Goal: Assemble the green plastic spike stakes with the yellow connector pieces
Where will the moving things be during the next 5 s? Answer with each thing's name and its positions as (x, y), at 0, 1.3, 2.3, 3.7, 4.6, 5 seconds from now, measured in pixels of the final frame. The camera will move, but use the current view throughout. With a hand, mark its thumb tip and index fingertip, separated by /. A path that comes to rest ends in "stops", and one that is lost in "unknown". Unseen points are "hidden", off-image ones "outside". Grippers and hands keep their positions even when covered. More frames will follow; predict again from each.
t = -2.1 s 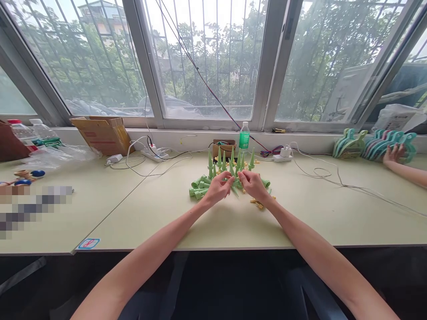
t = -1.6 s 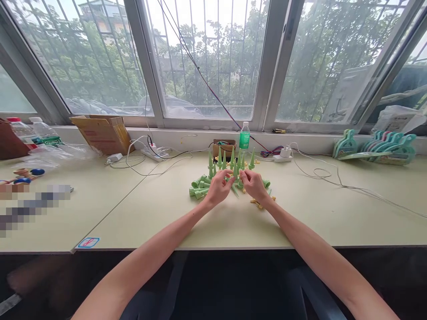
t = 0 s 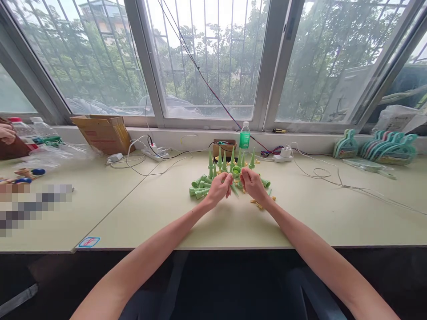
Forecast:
left hand: (233, 174)/(231, 182) (237, 178)/(234, 174) (230, 170)/(235, 192) (229, 169)/(233, 186) (239, 183)/(238, 177) (239, 179)/(234, 180)

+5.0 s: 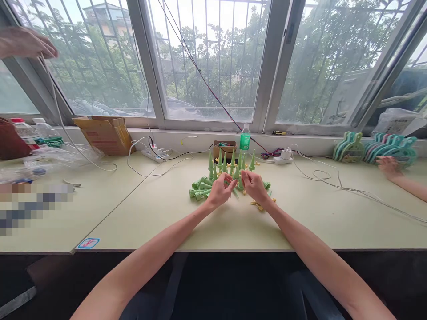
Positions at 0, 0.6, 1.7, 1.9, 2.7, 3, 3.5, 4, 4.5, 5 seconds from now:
left hand: (239, 180)/(234, 182) (235, 175)/(234, 187) (239, 181)/(233, 175) (239, 181)/(232, 175) (232, 173)/(237, 185) (240, 182)/(239, 180) (241, 185)/(238, 176) (235, 174)/(234, 179) (240, 185)/(236, 177) (232, 173)/(232, 184)

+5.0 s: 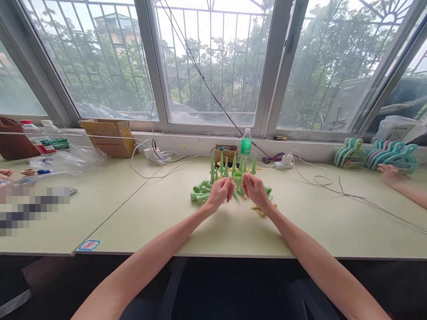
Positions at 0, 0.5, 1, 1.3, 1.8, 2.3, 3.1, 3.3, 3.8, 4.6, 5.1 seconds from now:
left hand: (234, 177)/(233, 188) (232, 175)/(235, 191) (241, 188)/(239, 186) (241, 188)/(239, 183) (234, 177)/(232, 181) (238, 182)/(234, 181) (239, 182)/(231, 177) (233, 176)/(231, 186) (230, 175)/(232, 191) (240, 184)/(239, 187) (242, 192)/(238, 186)

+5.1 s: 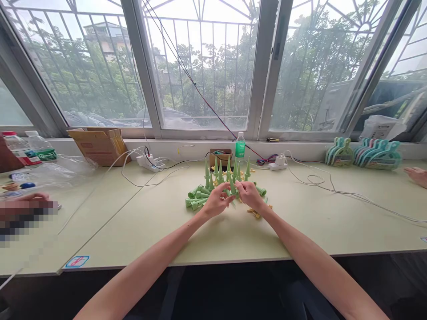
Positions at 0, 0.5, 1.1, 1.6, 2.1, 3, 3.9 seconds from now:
left hand: (237, 196)/(234, 189) (235, 191)/(230, 187) (232, 185)/(230, 187) (236, 192)/(231, 186) (234, 190)/(230, 186) (227, 180)/(229, 197) (237, 193)/(235, 189)

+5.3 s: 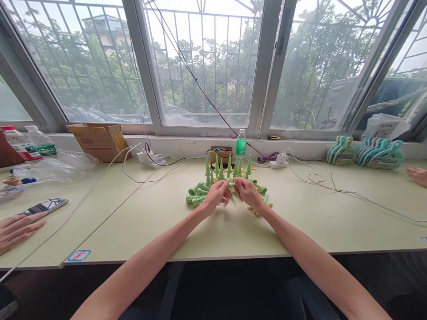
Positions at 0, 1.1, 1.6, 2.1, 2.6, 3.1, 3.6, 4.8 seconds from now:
left hand: (231, 179)/(230, 188) (236, 187)/(232, 180) (225, 176)/(231, 196) (227, 179)/(232, 193) (235, 186)/(231, 191) (237, 193)/(233, 191) (236, 192)/(234, 193) (232, 182)/(229, 186)

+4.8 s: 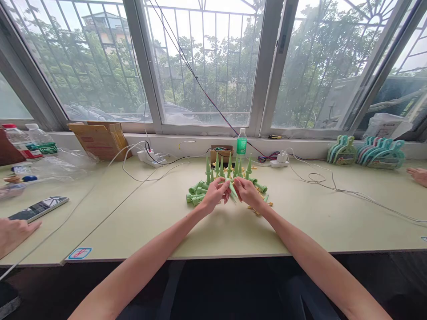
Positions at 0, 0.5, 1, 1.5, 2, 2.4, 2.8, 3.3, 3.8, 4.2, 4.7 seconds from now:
left hand: (232, 181)/(229, 185) (235, 186)/(232, 184) (232, 181)/(228, 177) (229, 178)/(230, 196) (230, 181)/(228, 191) (236, 189)/(235, 185) (235, 187)/(232, 179) (233, 182)/(230, 186) (236, 189)/(231, 190) (237, 188)/(234, 182) (230, 178)/(233, 194)

